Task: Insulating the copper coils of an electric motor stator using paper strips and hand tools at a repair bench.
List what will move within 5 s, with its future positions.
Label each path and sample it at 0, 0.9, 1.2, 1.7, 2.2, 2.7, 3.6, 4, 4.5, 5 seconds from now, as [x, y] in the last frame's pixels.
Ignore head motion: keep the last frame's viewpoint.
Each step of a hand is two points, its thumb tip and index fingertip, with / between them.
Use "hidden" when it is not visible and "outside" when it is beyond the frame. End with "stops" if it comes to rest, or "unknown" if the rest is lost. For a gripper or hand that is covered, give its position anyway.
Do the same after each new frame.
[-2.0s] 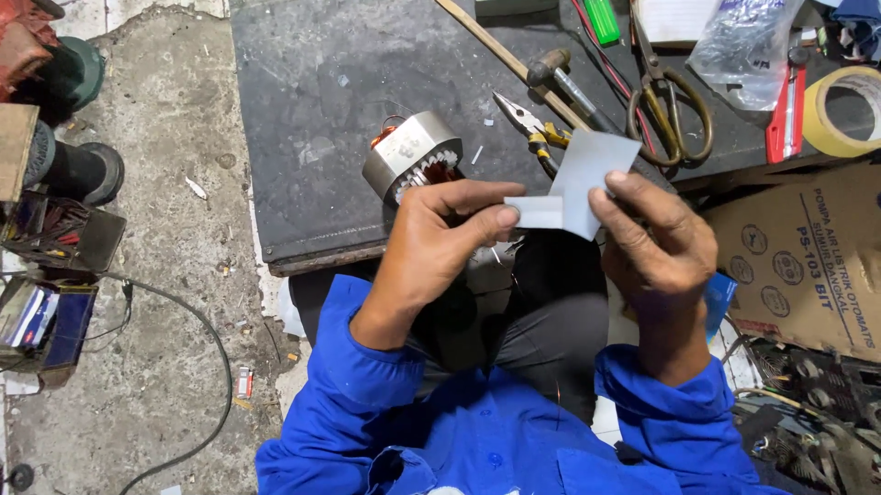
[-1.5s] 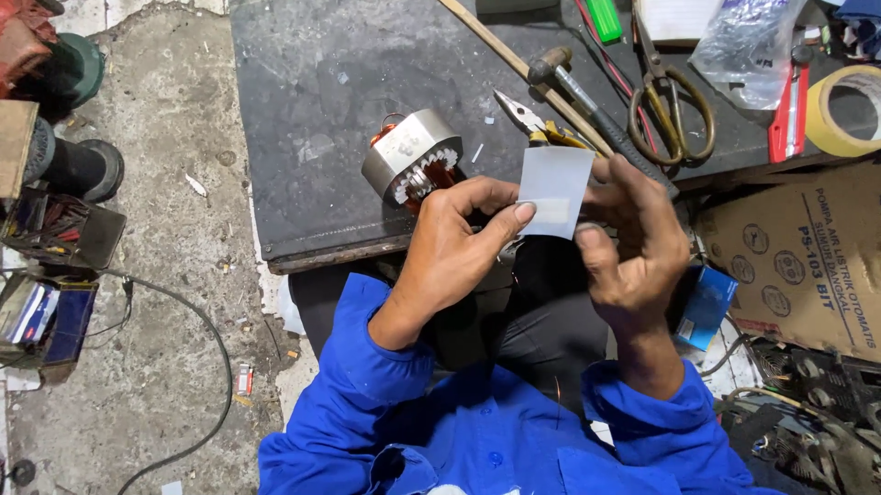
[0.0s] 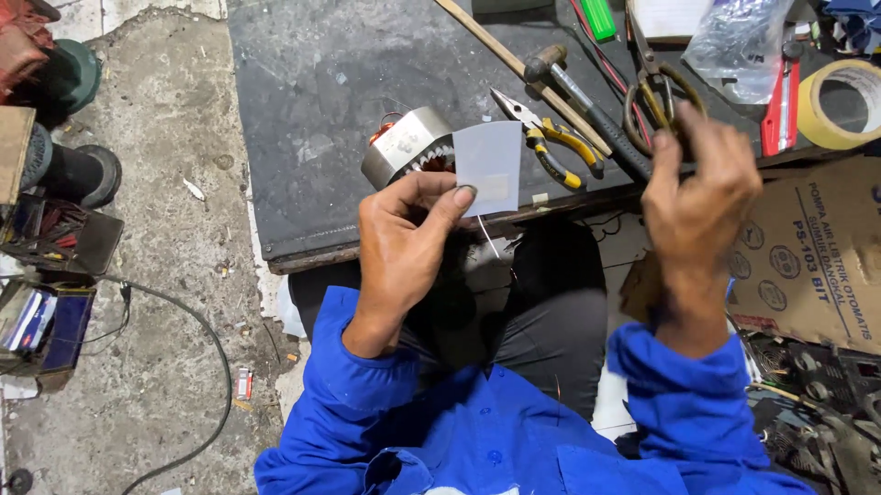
large metal scissors: [652, 71] [720, 148] [662, 144] [658, 151] [602, 191] [524, 257] [526, 250] [530, 243] [533, 236] [546, 227]
translucent white insulation sheet: [487, 168] [513, 176] [534, 192] [533, 195] [490, 159] [470, 141] [483, 147] [491, 156] [498, 163] [515, 174]
creased insulation template strip: [483, 187] [506, 199] [523, 215] [524, 218] [487, 183] [472, 169] [488, 175] [493, 183] [500, 190] [517, 200]
left hand: [468, 192]/[464, 189] [490, 197]/[492, 197] [508, 210]/[504, 199] [508, 212]/[506, 201] [468, 186]/[464, 177] [461, 174]/[457, 172] [473, 179]/[466, 177] [477, 187]/[474, 187] [484, 191]/[479, 189] [501, 198]/[497, 198]
right hand: [664, 135]/[683, 107] [619, 165]/[612, 161] [553, 184]/[567, 170] [555, 187]/[568, 170] [555, 220]/[551, 226] [507, 282]/[501, 280] [497, 271]/[507, 290] [501, 268]/[513, 287] [509, 256]/[516, 278] [512, 246]/[517, 270]

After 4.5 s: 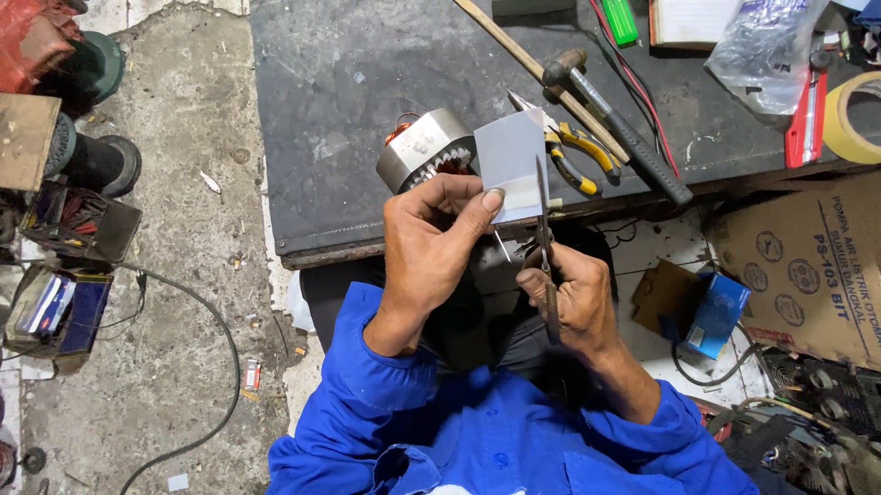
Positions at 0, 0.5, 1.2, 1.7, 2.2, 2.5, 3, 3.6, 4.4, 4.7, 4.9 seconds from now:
large metal scissors: [545, 241] [558, 232] [569, 228] [641, 197] [729, 204] [703, 206] [686, 200] [681, 203] [645, 211] [649, 221] [652, 222]
translucent white insulation sheet: [512, 166] [529, 178] [544, 189] [570, 215] [627, 203] [607, 208] [591, 202] [579, 204] [565, 177] [594, 198] [590, 214]
creased insulation template strip: [513, 194] [530, 204] [545, 215] [558, 241] [555, 159] [572, 111] [559, 114] [552, 115] stops
left hand: [497, 194]/[492, 192] [514, 202]/[510, 201] [531, 211]/[524, 210] [542, 234]/[543, 224] [546, 163]/[539, 162] [528, 123]/[557, 93] [546, 127]/[556, 103] [556, 210]/[552, 192] [518, 183]/[517, 169] [549, 208]/[544, 194] [560, 229]/[563, 195]
right hand: [520, 260]/[526, 282] [523, 250]/[528, 275] [536, 238]/[539, 269] [595, 215]/[580, 223] [655, 203]/[690, 210] [628, 205]/[648, 209] [611, 203]/[633, 207] [594, 204]/[610, 206] [574, 225]/[572, 219] [572, 229]/[576, 224] [575, 234]/[582, 244]

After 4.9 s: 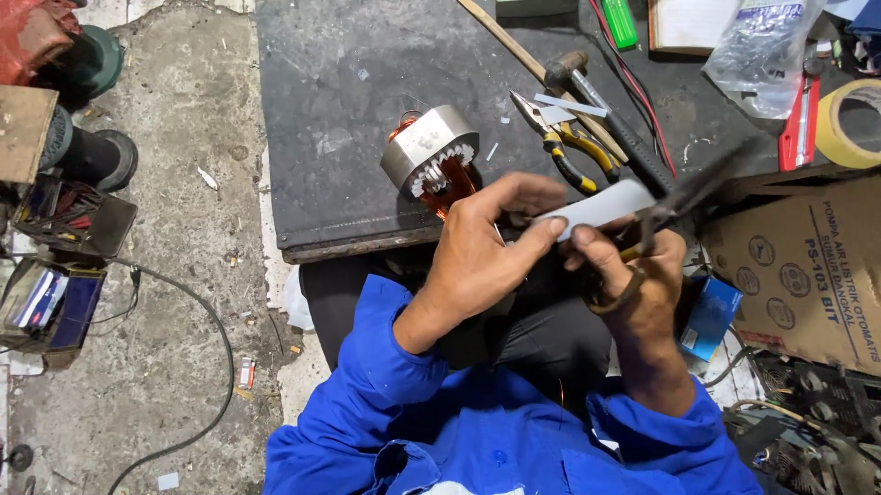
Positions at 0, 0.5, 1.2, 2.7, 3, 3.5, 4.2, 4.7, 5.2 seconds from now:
large metal scissors: [654, 220] [610, 239] [569, 241] [554, 227] stops
translucent white insulation sheet: [595, 210] [540, 218] [534, 131] [580, 144] [580, 145] [576, 144] stops
left hand: [566, 223]/[569, 190] [551, 195]/[547, 176] [489, 136]/[485, 112] [538, 154]/[527, 134] [536, 157]/[526, 133] [532, 157]/[522, 137] stops
right hand: [578, 232]/[585, 242] [553, 255]/[560, 244] [535, 261]/[532, 252] [524, 239]/[539, 273] stops

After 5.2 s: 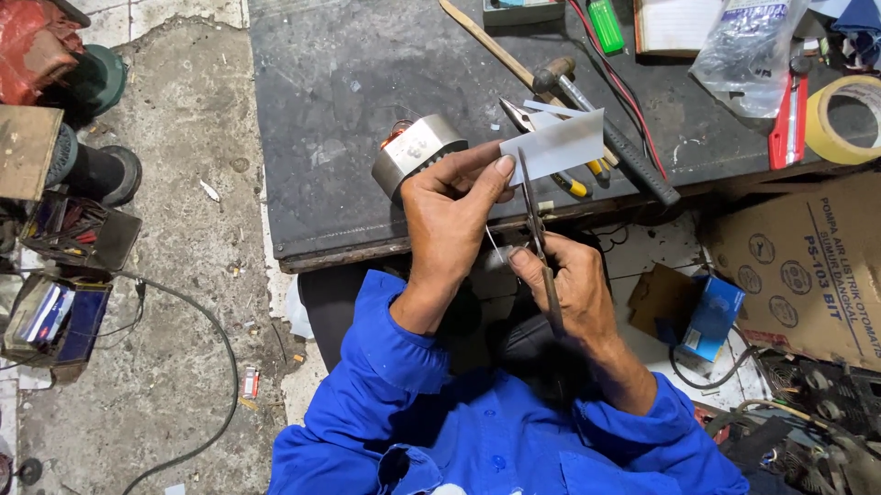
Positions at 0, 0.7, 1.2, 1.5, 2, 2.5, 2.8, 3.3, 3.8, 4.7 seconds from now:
large metal scissors: [537, 232] [532, 231] [531, 223] [543, 213] [648, 70] [626, 73] [632, 68] [686, 121] [652, 155] [710, 158]
translucent white insulation sheet: [552, 147] [551, 154] [548, 157] [582, 50] [582, 50] [594, 72] [601, 84] [612, 106] [590, 148] [584, 194]
small white insulation strip: hidden hidden hidden [494, 169] [339, 160] hidden hidden hidden hidden hidden
left hand: [512, 162]/[500, 140] [511, 167]/[501, 148] [511, 170]/[504, 153] [491, 170]/[485, 150] [336, 158]/[327, 136] [450, 167]/[450, 152] [503, 191]/[527, 189] [565, 160]/[566, 134] [560, 167]/[554, 144] [551, 184]/[551, 166]
right hand: [507, 244]/[524, 281] [510, 245]/[530, 282] [513, 237]/[525, 278] [520, 229]/[527, 267] [628, 103]/[653, 118] [606, 88]/[635, 87] [636, 92]/[641, 85] [616, 129]/[629, 129] [576, 175]/[581, 176] [623, 178]/[630, 168]

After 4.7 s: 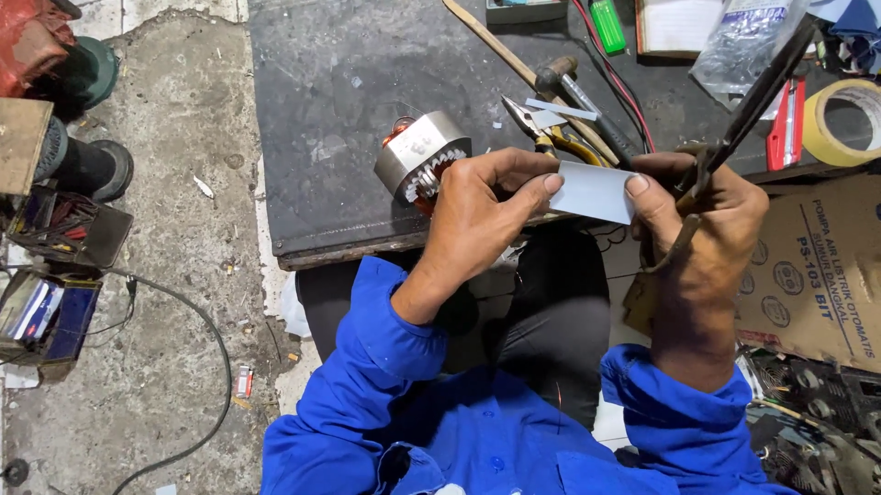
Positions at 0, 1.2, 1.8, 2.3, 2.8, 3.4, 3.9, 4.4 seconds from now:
large metal scissors: [716, 158] [552, 222] [548, 223] [548, 226] [548, 226] [550, 222] [551, 212] [575, 208]
translucent white insulation sheet: [593, 193] [575, 139] [568, 144] [567, 146] [565, 145] [570, 154] [558, 152] [547, 170]
left hand: [558, 182]/[557, 165] [536, 146]/[532, 139] [532, 148]/[526, 143] [526, 152]/[524, 148] [528, 151]/[526, 146] [538, 156]/[534, 159] [539, 158]/[534, 161] [521, 155]/[526, 154]
right hand: [629, 178]/[635, 167] [522, 241]/[533, 261] [519, 238]/[530, 263] [520, 239]/[529, 266] [518, 240]/[530, 265] [525, 235]/[541, 268] [530, 231]/[539, 267] [548, 216]/[553, 248]

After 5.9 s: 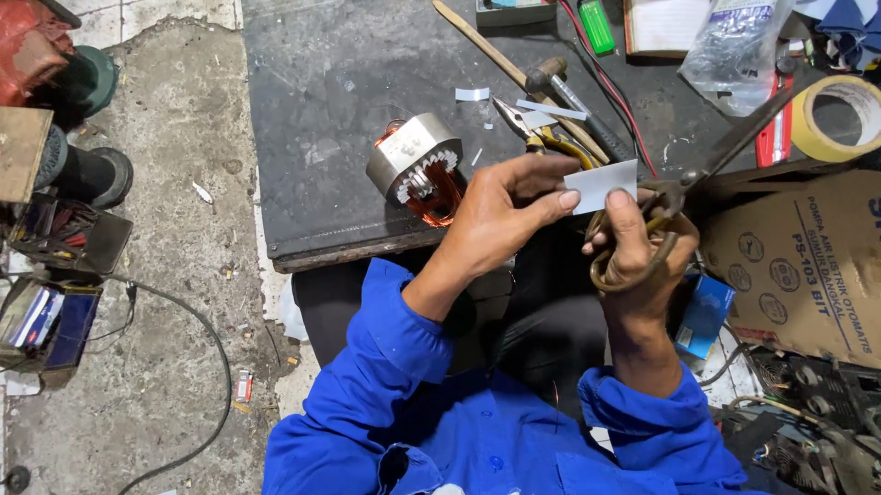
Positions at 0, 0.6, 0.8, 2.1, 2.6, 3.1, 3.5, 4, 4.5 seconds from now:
large metal scissors: [688, 182] [567, 221] [570, 219] [541, 220] [541, 220] [548, 211] [614, 191] [638, 103] [630, 96]
translucent white insulation sheet: [602, 186] [549, 139] [542, 134] [553, 148] [548, 154] [556, 161] [582, 156] [582, 156] [558, 146]
small white insulation strip: hidden hidden hidden hidden hidden [536, 165] [495, 131] [415, 171] [357, 193]
left hand: [582, 198]/[581, 164] [518, 135]/[518, 131] [513, 132]/[513, 127] [523, 145]/[523, 140] [526, 151]/[525, 152] [539, 159]/[535, 164] [497, 138]/[500, 138] [419, 179]/[410, 158] [352, 196]/[351, 192]
right hand: [613, 192]/[609, 201] [542, 237]/[526, 251] [548, 232]/[531, 247] [517, 235]/[531, 268] [518, 237]/[533, 273] [529, 226]/[533, 261] [580, 184]/[609, 219] [634, 123]/[640, 111] [602, 160]/[554, 124]

